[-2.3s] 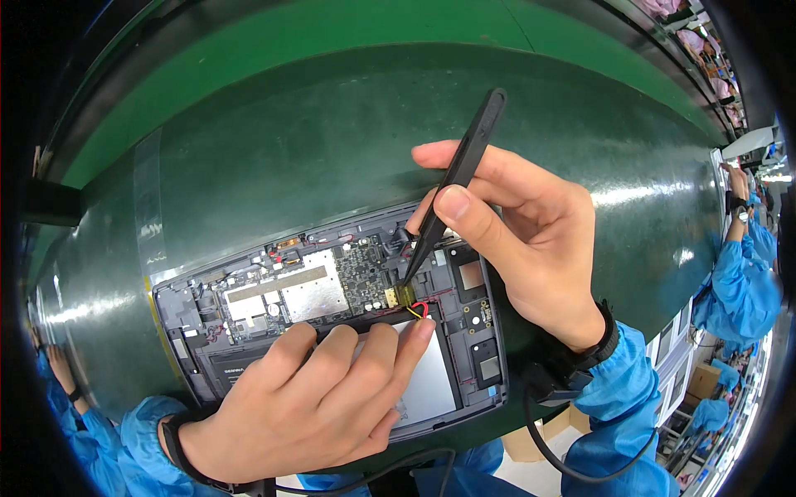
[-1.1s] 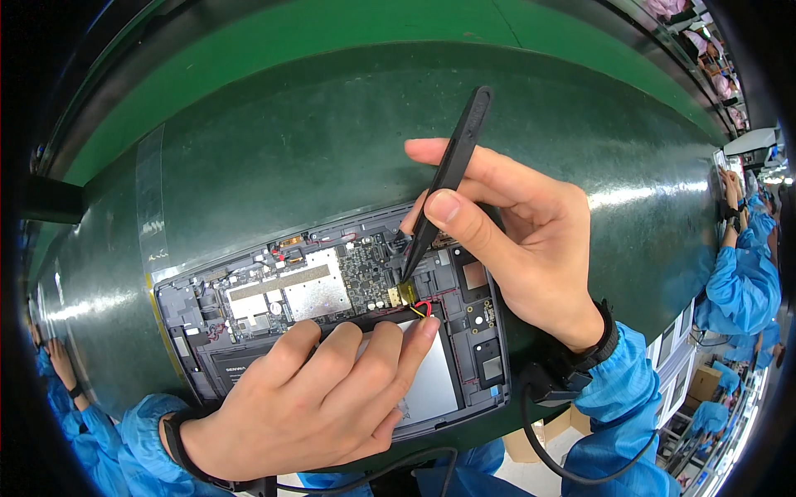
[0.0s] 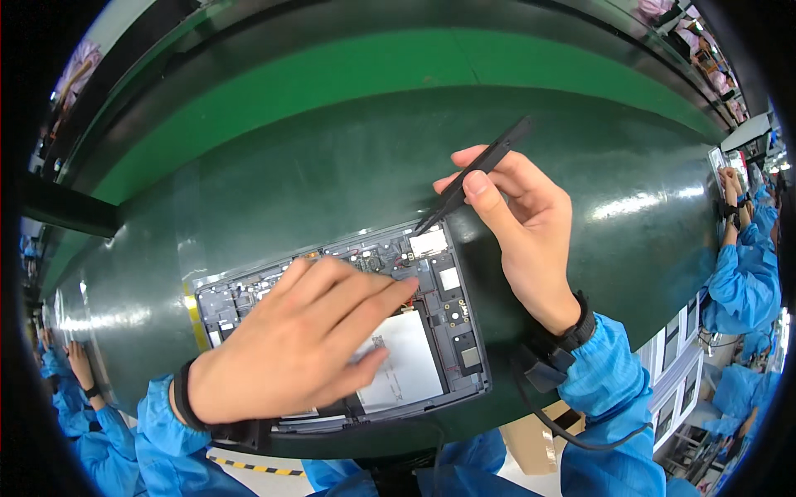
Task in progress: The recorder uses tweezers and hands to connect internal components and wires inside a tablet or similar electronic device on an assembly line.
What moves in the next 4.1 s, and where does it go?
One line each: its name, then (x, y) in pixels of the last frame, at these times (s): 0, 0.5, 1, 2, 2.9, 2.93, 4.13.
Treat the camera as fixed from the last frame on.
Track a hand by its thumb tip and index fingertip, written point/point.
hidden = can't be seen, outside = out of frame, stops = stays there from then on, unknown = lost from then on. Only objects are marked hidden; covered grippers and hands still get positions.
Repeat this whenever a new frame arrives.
black tweezers: (476, 171) (491, 156) (513, 143) (362, 254) (409, 348) (405, 346) (406, 372)
left hand: (375, 355)/(410, 286) (397, 273)/(382, 226) (283, 403)/(280, 385) outside (340, 421)/(341, 360) (340, 422)/(341, 361) (343, 434)/(348, 375)
right hand: (466, 178)/(457, 156) (487, 158)/(474, 144) (515, 139)/(491, 138) (356, 257)/(346, 238) (398, 378)/(379, 358) (396, 381)/(376, 359) (388, 380)/(378, 380)

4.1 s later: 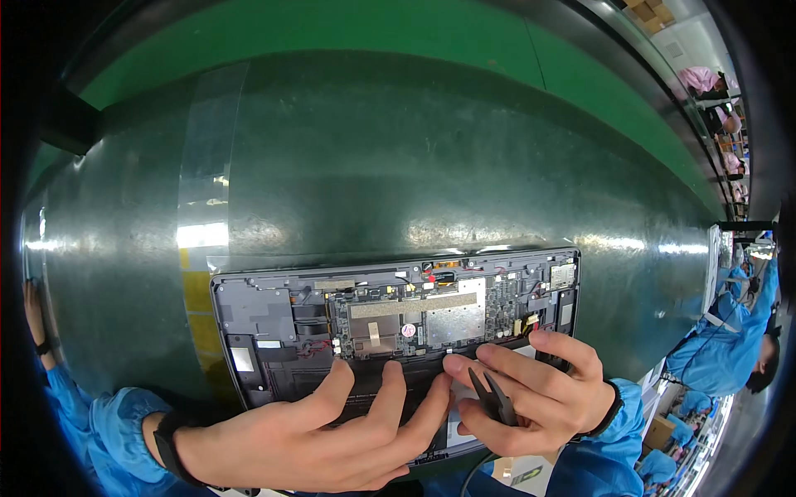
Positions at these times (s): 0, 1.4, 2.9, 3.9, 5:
black tweezers: (500, 403) (493, 393) (504, 395) (501, 389) (552, 356)
right hand: (469, 407)/(473, 412) (473, 391)/(474, 403) (460, 420)/(479, 404) (455, 420)/(476, 398) (556, 362)/(548, 330)

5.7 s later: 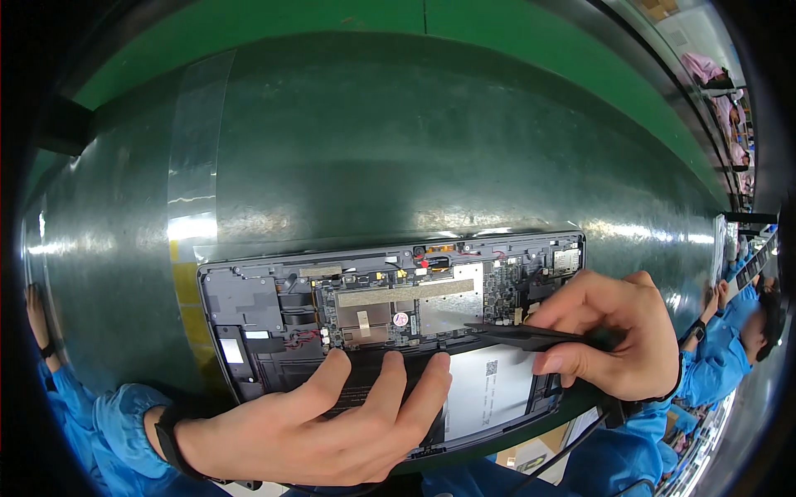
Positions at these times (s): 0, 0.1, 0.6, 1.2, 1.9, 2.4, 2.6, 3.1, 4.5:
black tweezers: (544, 338) (538, 342) (528, 332) (523, 337) (520, 336) (525, 331) (526, 330) (523, 329) (541, 359)
right hand: (538, 359)/(540, 328) (537, 359)/(539, 332) (528, 346)/(529, 323) (521, 345)/(525, 336) (520, 338)/(513, 329) (527, 329)/(525, 325) (526, 330)/(527, 325) (529, 323)/(526, 321) (541, 392)/(519, 327)

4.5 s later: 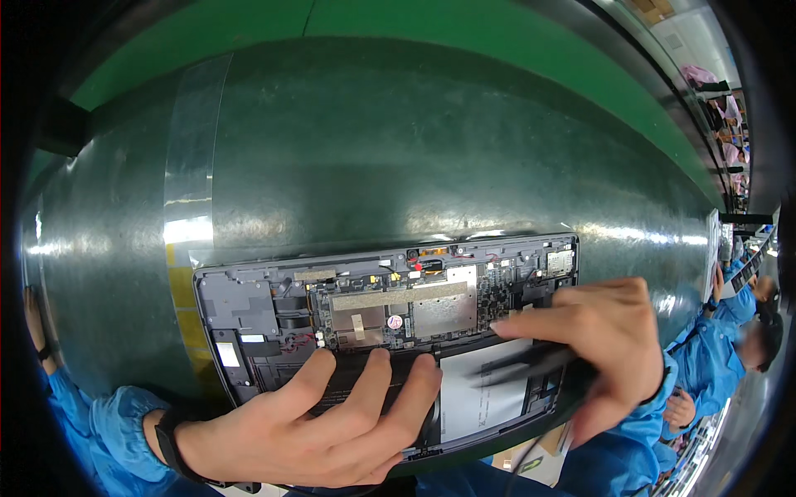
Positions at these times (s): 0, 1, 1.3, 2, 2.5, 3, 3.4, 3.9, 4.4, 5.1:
black tweezers: (537, 363) (517, 337) (519, 335) (520, 333) (518, 334) (521, 331) (520, 333) (564, 355) (471, 416) (466, 416)
right hand: (538, 396)/(515, 331) (510, 341)/(515, 338) (518, 334)/(511, 326) (529, 334)/(524, 344) (515, 332)/(535, 350) (533, 330)/(532, 349) (524, 335)/(519, 357) (537, 372)/(550, 306) (511, 379)/(455, 342) (511, 381)/(456, 339)

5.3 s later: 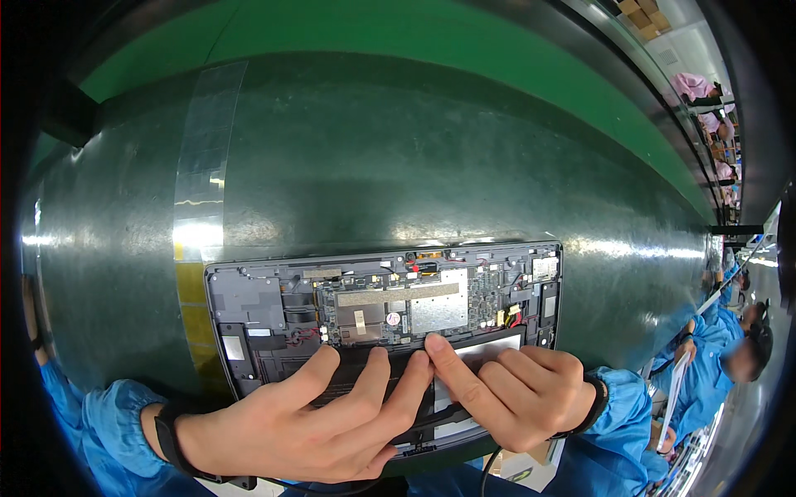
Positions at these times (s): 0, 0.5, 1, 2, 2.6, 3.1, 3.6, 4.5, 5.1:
black tweezers: (454, 414) (456, 414) (459, 414) (447, 416) (521, 478) (462, 404) (439, 381) (479, 474) (144, 164)
right hand: (499, 380)/(447, 337) (462, 366)/(444, 342) (496, 382)/(451, 342) (489, 382)/(438, 341) (479, 477)/(503, 408) (418, 413)/(457, 345) (412, 386)/(450, 328) (473, 479)/(482, 463) (137, 203)/(153, 160)

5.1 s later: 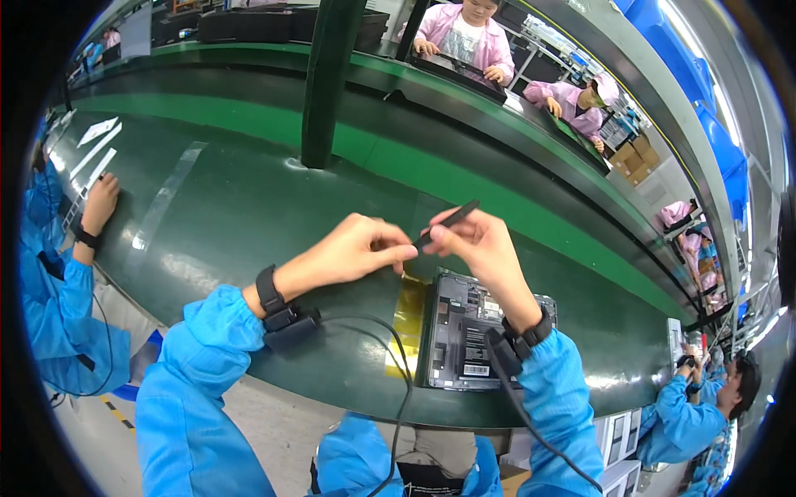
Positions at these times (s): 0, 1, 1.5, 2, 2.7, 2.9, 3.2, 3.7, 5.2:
black tweezers: (444, 224) (442, 245) (463, 233) (570, 374) (545, 381) (538, 377) (538, 373) (540, 374) (532, 375)
left hand: (414, 262)/(412, 249) (403, 294)/(413, 247) (402, 294)/(413, 244) (481, 356)/(517, 324) (501, 360)/(521, 339) (479, 377)/(514, 350) (472, 387)/(514, 360) stops
right hand: (440, 235)/(438, 224) (436, 248)/(438, 242) (450, 239)/(451, 235) (572, 366)/(567, 363) (551, 376)/(547, 373) (543, 373)/(539, 371) (542, 369)/(539, 368) (544, 371)/(540, 369) (534, 370)/(532, 371)

